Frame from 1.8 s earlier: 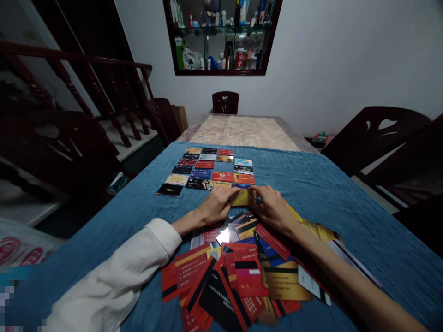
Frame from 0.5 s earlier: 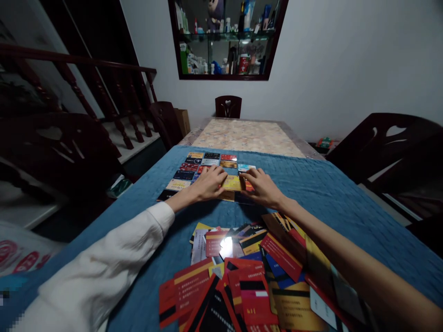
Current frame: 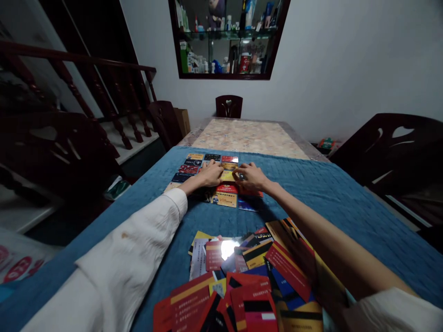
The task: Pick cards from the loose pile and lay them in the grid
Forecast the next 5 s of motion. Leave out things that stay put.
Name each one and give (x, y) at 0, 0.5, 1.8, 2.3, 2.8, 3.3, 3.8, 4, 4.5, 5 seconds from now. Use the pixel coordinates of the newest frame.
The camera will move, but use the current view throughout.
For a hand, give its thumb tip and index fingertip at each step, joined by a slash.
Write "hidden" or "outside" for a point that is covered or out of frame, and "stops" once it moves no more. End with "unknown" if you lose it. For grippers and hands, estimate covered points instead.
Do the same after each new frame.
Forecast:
lavender card: (392, 314) (392, 314) (392, 314) (392, 314) (392, 314) (392, 314) (392, 314) (392, 314) (377, 302) (342, 278)
left hand: (222, 181)/(221, 178) (220, 179)/(223, 178) (219, 178)/(221, 182) (225, 178)/(229, 179) (244, 199)/(252, 200) (305, 256)/(311, 256) (365, 308)/(374, 303) (365, 295)/(370, 293) (347, 282)/(349, 280) (325, 273)/(315, 260)
right hand: (237, 182)/(233, 176) (235, 180)/(233, 176) (236, 180)/(234, 178) (245, 179)/(240, 177) (266, 197)/(262, 196) (317, 224)/(306, 222) (361, 256)/(346, 249) (380, 278)/(365, 265) (381, 318)/(357, 279) (352, 296)/(332, 269)

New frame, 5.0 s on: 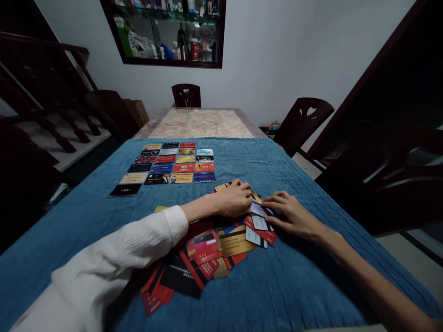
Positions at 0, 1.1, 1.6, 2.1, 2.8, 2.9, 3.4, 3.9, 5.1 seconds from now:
lavender card: (259, 209) (240, 194) (239, 190) (234, 184) (212, 190) (211, 190) (211, 190) (212, 187) (174, 161)
left hand: (251, 211)/(247, 205) (224, 194)/(232, 193) (222, 194)/(230, 194) (219, 187)/(224, 183) (204, 191)/(210, 187) (202, 191)/(209, 186) (199, 194)/(206, 185) (202, 198)/(207, 182) (165, 169)/(168, 161)
right hand: (265, 218)/(257, 207) (251, 196)/(243, 192) (251, 192)/(249, 190) (235, 180)/(231, 179) (221, 188)/(215, 184) (221, 189)/(216, 185) (223, 193)/(214, 183) (221, 191)/(215, 179) (186, 166)/(180, 155)

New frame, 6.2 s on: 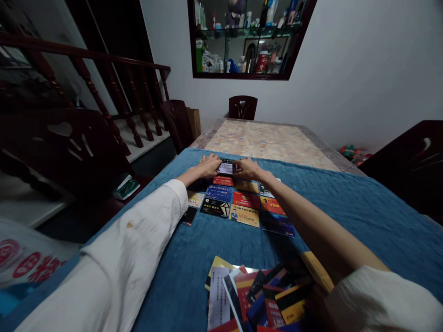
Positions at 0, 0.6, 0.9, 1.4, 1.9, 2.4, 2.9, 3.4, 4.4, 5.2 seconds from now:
gold card: (391, 330) (391, 330) (391, 330) (391, 330) (391, 330) (391, 330) (391, 330) (391, 330) (365, 306) (373, 305)
left hand: (216, 172)/(220, 169) (216, 173)/(219, 173) (216, 173)/(219, 174) (215, 174)/(218, 175) (220, 173)/(225, 172) (246, 184)/(252, 185) (290, 223)/(295, 230) (382, 329)/(369, 307) outside/(345, 305) (355, 306)/(334, 308)
right hand: (235, 175)/(233, 169) (235, 176)/(234, 172) (236, 177)/(234, 173) (236, 176)/(234, 172) (242, 175)/(239, 172) (268, 185)/(266, 187) (321, 226)/(318, 228) (386, 287)/(356, 274) (384, 317)/(351, 283) (391, 303)/(364, 292)

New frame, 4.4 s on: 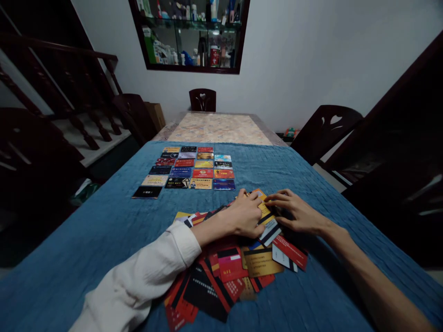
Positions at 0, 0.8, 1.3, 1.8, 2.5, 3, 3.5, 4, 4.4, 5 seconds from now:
gold card: (265, 214) (266, 210) (262, 201) (259, 200) (260, 199) (260, 198) (259, 196) (251, 194) (236, 185) (213, 163)
left hand: (266, 226)/(257, 218) (257, 213)/(249, 219) (247, 201)/(256, 205) (245, 201)/(260, 195) (245, 201)/(256, 192) (246, 199)/(256, 190) (245, 199)/(255, 186) (241, 194)/(246, 184) (228, 188)/(231, 178) (204, 167)/(208, 159)
right hand: (276, 217)/(263, 207) (276, 208)/(266, 208) (273, 203)/(266, 199) (271, 203)/(264, 195) (269, 205)/(262, 195) (269, 204)/(263, 189) (266, 202)/(263, 188) (259, 202)/(256, 185) (247, 191)/(242, 177) (224, 169)/(220, 158)

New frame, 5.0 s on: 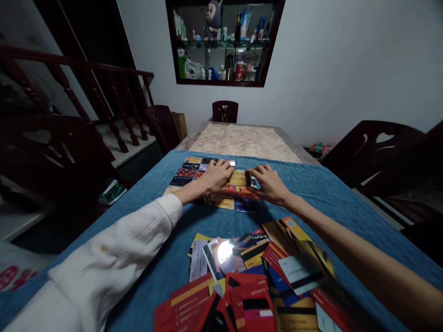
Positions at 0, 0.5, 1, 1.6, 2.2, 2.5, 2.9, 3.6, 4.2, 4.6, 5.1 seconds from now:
gold card: (238, 179) (229, 165) (227, 166) (226, 168) (227, 168) (227, 167) (227, 168) (231, 171) stops
left hand: (227, 183)/(232, 174) (221, 171)/(223, 167) (220, 172)/(223, 168) (219, 173)/(221, 172) (217, 174)/(221, 174) (218, 174)/(221, 173) (218, 173)/(221, 173) (226, 174)/(227, 175) (249, 199)/(253, 198) (278, 242)/(278, 238) (302, 292)/(292, 260)
right hand: (249, 186)/(245, 174) (239, 173)/(236, 166) (235, 173)/(233, 168) (235, 175)/(233, 171) (235, 175)/(232, 172) (235, 175)/(232, 172) (234, 174)/(232, 171) (249, 173)/(246, 175) (273, 195)/(268, 196) (293, 226)/(287, 226) (308, 268)/(295, 253)

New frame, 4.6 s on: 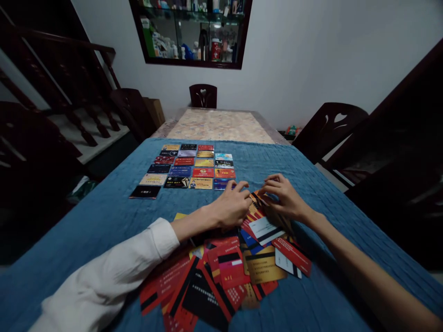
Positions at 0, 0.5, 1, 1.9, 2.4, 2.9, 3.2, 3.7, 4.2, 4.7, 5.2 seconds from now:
pale blue card with black stripe: (266, 230) (265, 228) (263, 224) (261, 218) (259, 208) (257, 207) (256, 205) (254, 202) (255, 202) (251, 199) (232, 190)
left hand: (248, 210)/(249, 208) (265, 244)/(260, 223) (261, 239)/(253, 222) (253, 219)/(246, 223) (246, 208)/(250, 210) (246, 210)/(258, 200) (243, 209)/(255, 199) (242, 210)/(250, 194) (241, 208)/(250, 193) (237, 204)/(246, 191) (219, 196)/(225, 183)
right hand: (261, 196)/(257, 197) (270, 227)/(262, 217) (272, 232)/(259, 217) (272, 218)/(264, 219) (272, 210)/(261, 204) (270, 209)/(260, 203) (267, 211)/(256, 200) (265, 209)/(255, 194) (262, 211)/(258, 190) (260, 209)/(256, 191) (243, 197)/(237, 183)

